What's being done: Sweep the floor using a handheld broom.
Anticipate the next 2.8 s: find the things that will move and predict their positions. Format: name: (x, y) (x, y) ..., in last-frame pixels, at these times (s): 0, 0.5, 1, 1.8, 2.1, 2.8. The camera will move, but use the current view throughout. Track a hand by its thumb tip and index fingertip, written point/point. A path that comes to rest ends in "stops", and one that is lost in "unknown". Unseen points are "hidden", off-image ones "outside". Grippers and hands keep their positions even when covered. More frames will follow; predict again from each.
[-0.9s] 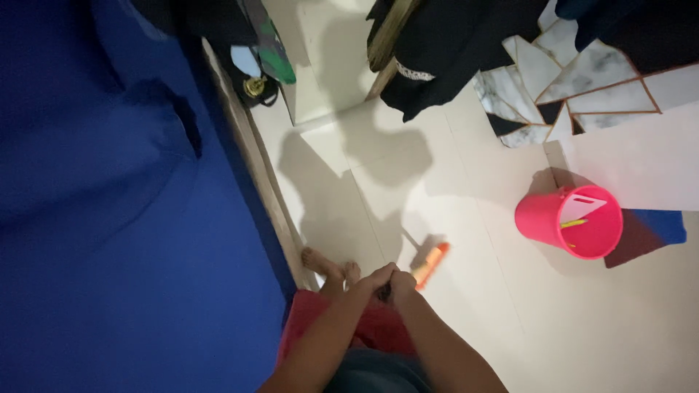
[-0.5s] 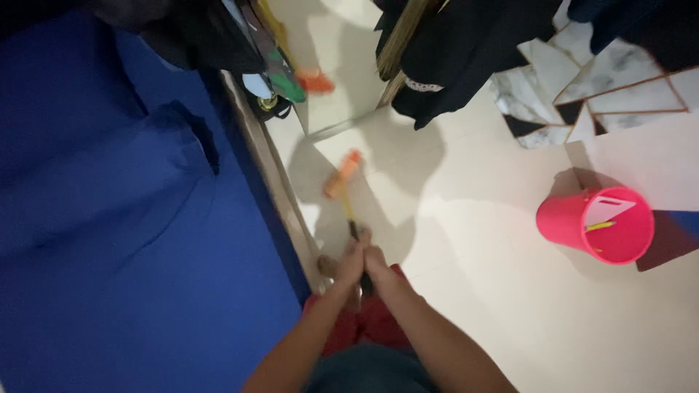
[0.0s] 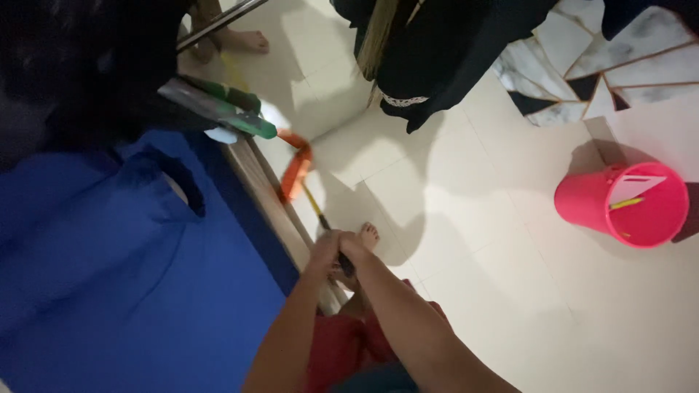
orange broom with yellow handle: (311, 200) (421, 244) (381, 189) (429, 226) (457, 245) (411, 145)
left hand: (345, 232)/(348, 238) (417, 266)/(416, 283) (372, 220)/(366, 233) (407, 239)/(401, 256) (414, 229)/(402, 247) (431, 165)/(418, 173)
right hand: (351, 233)/(367, 225) (403, 281)/(405, 282) (372, 229)/(374, 226) (400, 242)/(392, 245) (407, 235)/(400, 243) (399, 177)/(396, 179)

